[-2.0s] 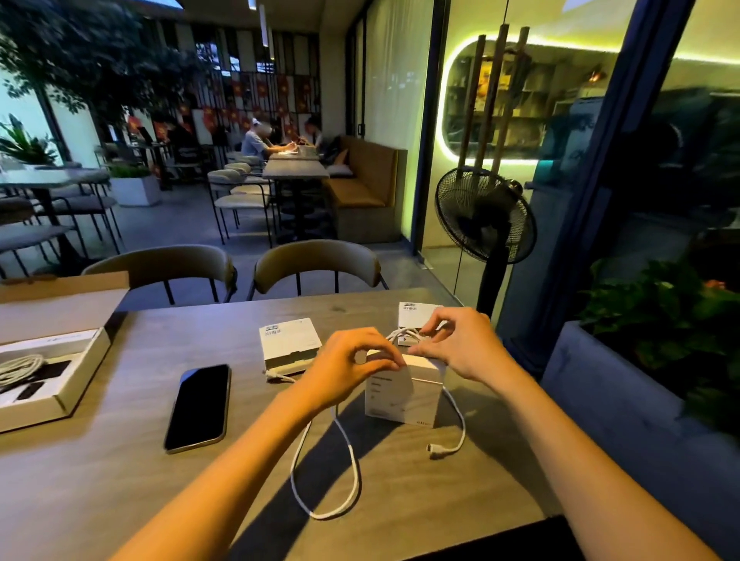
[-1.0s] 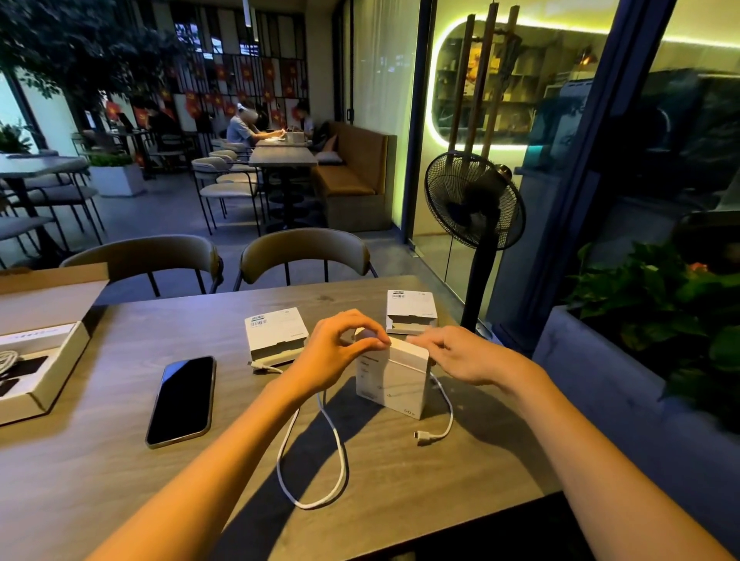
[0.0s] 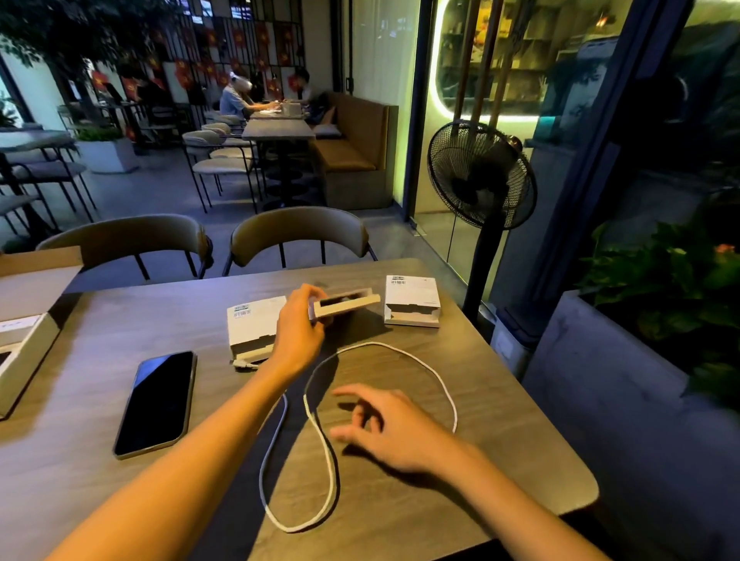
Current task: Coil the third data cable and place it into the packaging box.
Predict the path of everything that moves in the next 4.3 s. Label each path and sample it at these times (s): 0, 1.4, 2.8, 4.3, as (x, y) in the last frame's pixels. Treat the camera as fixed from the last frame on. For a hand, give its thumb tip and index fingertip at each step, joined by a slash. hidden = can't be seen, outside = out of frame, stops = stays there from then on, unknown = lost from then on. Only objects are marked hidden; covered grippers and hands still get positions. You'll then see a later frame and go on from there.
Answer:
small white packaging box: (343, 312) (308, 364) stops
white data cable: (324, 428) (372, 392) (441, 377) (403, 420)
left hand: (321, 320)/(326, 298) (359, 265)/(361, 300) (352, 288)/(354, 324) (344, 300)/(335, 343)
right hand: (334, 429)/(329, 388) (379, 282)/(364, 290) (403, 282)/(396, 287) (350, 299)/(368, 302)

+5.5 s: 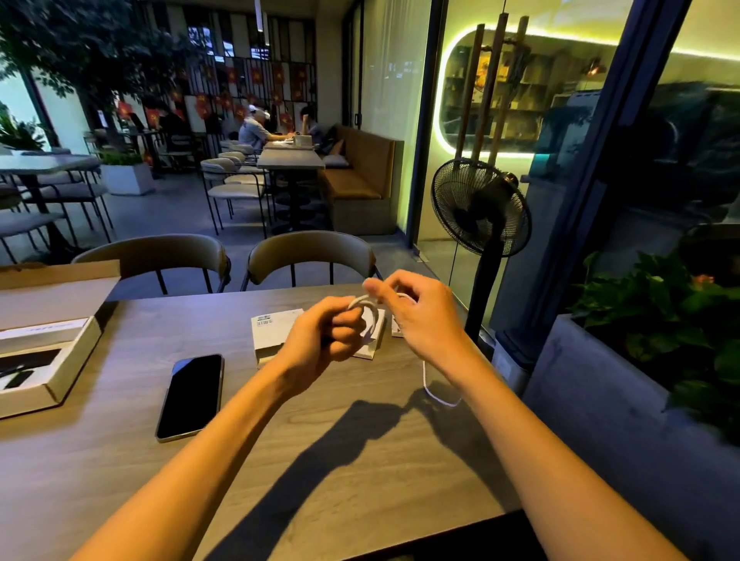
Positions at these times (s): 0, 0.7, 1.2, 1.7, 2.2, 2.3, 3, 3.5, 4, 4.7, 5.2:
white data cable: (372, 322) (366, 338) (334, 305) (365, 350) (359, 327) (351, 323) (349, 325) (361, 340) (364, 335) (372, 329) (388, 322)
left hand: (354, 295)/(339, 324) (367, 318)/(378, 338) (325, 267)/(337, 293) (359, 343)/(358, 368) (345, 298)/(331, 332) (338, 293)/(323, 328) (317, 276)/(342, 318) (356, 314)/(360, 321) (352, 317)/(354, 323) (358, 322)/(373, 331) (373, 325)/(388, 318)
right hand: (367, 282)/(377, 303) (346, 343)/(350, 346) (359, 339)/(352, 352) (385, 351)/(372, 362) (355, 317)/(346, 306) (358, 309)/(345, 299) (354, 315)/(349, 304) (360, 317)/(352, 309) (365, 339)/(368, 313) (386, 327)/(390, 313) (398, 335)/(404, 319)

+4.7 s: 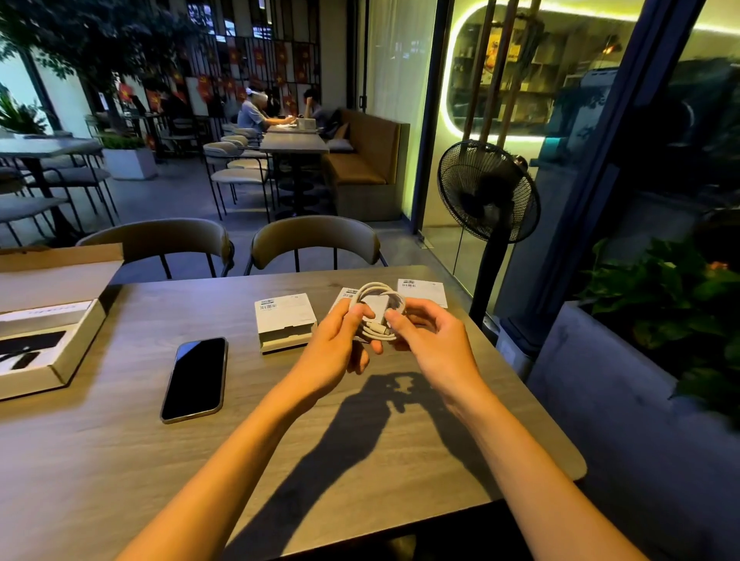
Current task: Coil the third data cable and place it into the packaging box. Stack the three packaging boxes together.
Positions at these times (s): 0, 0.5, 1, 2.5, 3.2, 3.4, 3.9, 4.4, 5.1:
small white packaging box: (423, 296) (423, 296) (423, 296) (429, 367) (419, 355) (419, 351) (415, 355) (421, 333) (434, 317)
white data cable: (377, 312) (393, 305) (441, 279) hidden hidden hidden hidden hidden hidden
left hand: (362, 305)/(378, 315) (378, 308)/(393, 302) (407, 334)/(414, 321) (400, 333)/(406, 321) (393, 336)/(391, 312) (392, 333)/(392, 309) (391, 336)/(395, 318) (383, 335)/(383, 298) (358, 348)/(360, 334)
right hand: (391, 310)/(395, 297) (403, 319)/(409, 303) (446, 294)/(450, 284) (431, 331)/(422, 325) (438, 342)/(442, 340) (435, 336)/(447, 309) (430, 347)/(432, 322) (436, 340)/(436, 319) (435, 360)/(441, 333)

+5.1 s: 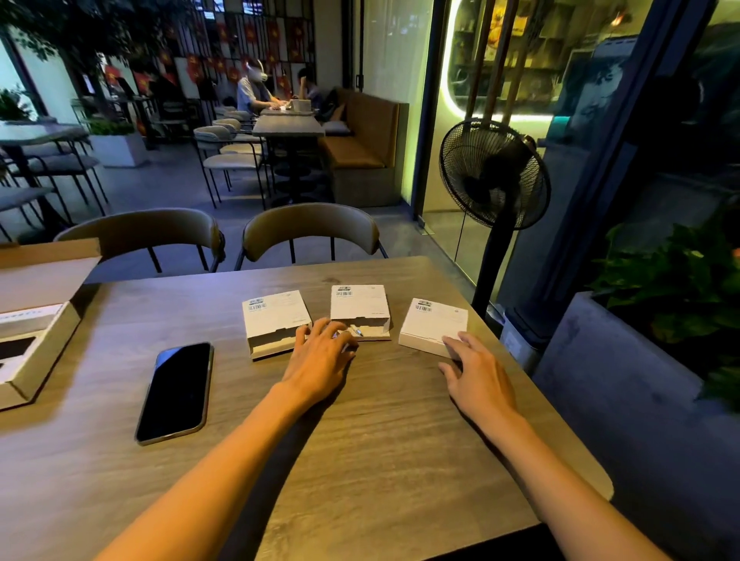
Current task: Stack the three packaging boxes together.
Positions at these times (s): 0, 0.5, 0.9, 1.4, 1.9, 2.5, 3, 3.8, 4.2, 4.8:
small white packaging box: (276, 322) (276, 322) (276, 322) (276, 322) (276, 322) (276, 322) (276, 322) (276, 322) (305, 342) (377, 365)
small white packaging box: (360, 311) (373, 339) (374, 344) (373, 353) (374, 362) (365, 366) (362, 371) (353, 366) stops
left hand: (356, 352)/(358, 336) (351, 334)/(363, 319) (343, 321)/(351, 311) (353, 331)/(348, 303) (358, 340)/(360, 320) (352, 338)/(354, 313) (354, 349)/(349, 328) (294, 361)/(285, 359) (303, 320)/(300, 310) (365, 354)/(360, 314)
right hand: (441, 364)/(447, 334) (412, 351)/(418, 308) (398, 342)/(395, 326) (401, 329)/(402, 301) (401, 325)/(395, 310) (390, 344)/(392, 314) (383, 350)/(382, 322) (379, 381)/(384, 336) (351, 349)/(357, 289) (399, 339)/(398, 310)

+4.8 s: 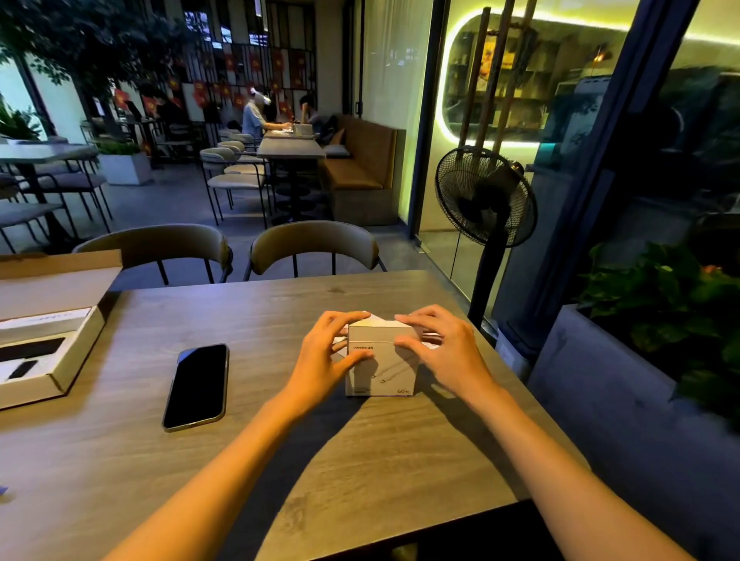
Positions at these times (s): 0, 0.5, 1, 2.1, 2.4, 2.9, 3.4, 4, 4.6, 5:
small white packaging box: (380, 360) (386, 360) (386, 361) (367, 334) (366, 332) (362, 327) (361, 330) (364, 329) (357, 342) (357, 342)
small white packaging box: (431, 332) (431, 332) (431, 332) (431, 332) (431, 332) (431, 332) (431, 332) (427, 321) (376, 305) (375, 307)
left hand: (370, 351)/(365, 316) (382, 359)/(364, 328) (367, 346)/(364, 325) (341, 339)/(316, 311) (346, 331)/(331, 304) (377, 344)/(339, 322) (373, 342)/(338, 327) (356, 331)/(340, 312) (334, 322)/(329, 301) (341, 322)/(333, 311)
right hand: (400, 337)/(399, 312) (405, 341)/(407, 318) (405, 343)/(404, 326) (394, 339)/(390, 319) (401, 348)/(393, 337) (389, 337)/(406, 317) (385, 333)/(393, 323) (419, 342)/(445, 321) (397, 324)/(395, 303) (417, 313)/(408, 302)

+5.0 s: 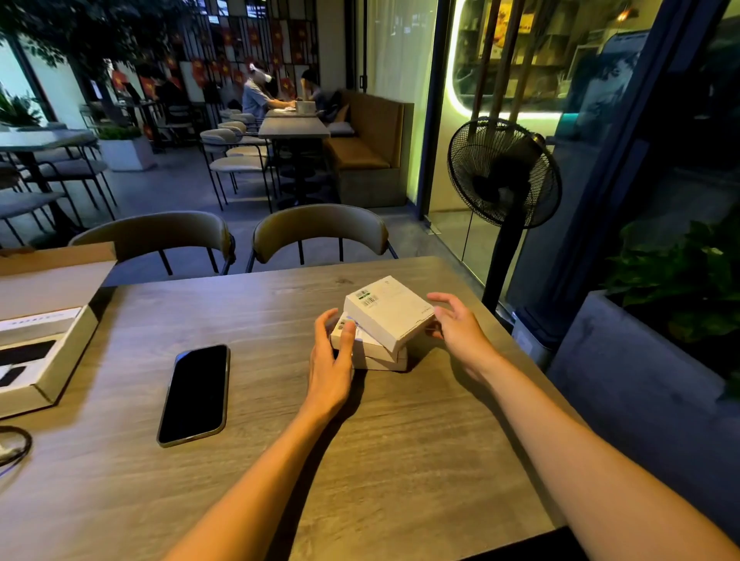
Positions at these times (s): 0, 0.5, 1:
small white packaging box: (364, 345) (368, 347) (377, 336)
small white packaging box: (390, 311) (373, 317) (385, 308)
left hand: (350, 323)/(341, 308) (399, 370)/(348, 304) (338, 331)/(328, 314)
right hand: (434, 308)/(423, 296) (412, 295)/(404, 304) (409, 306)/(414, 299)

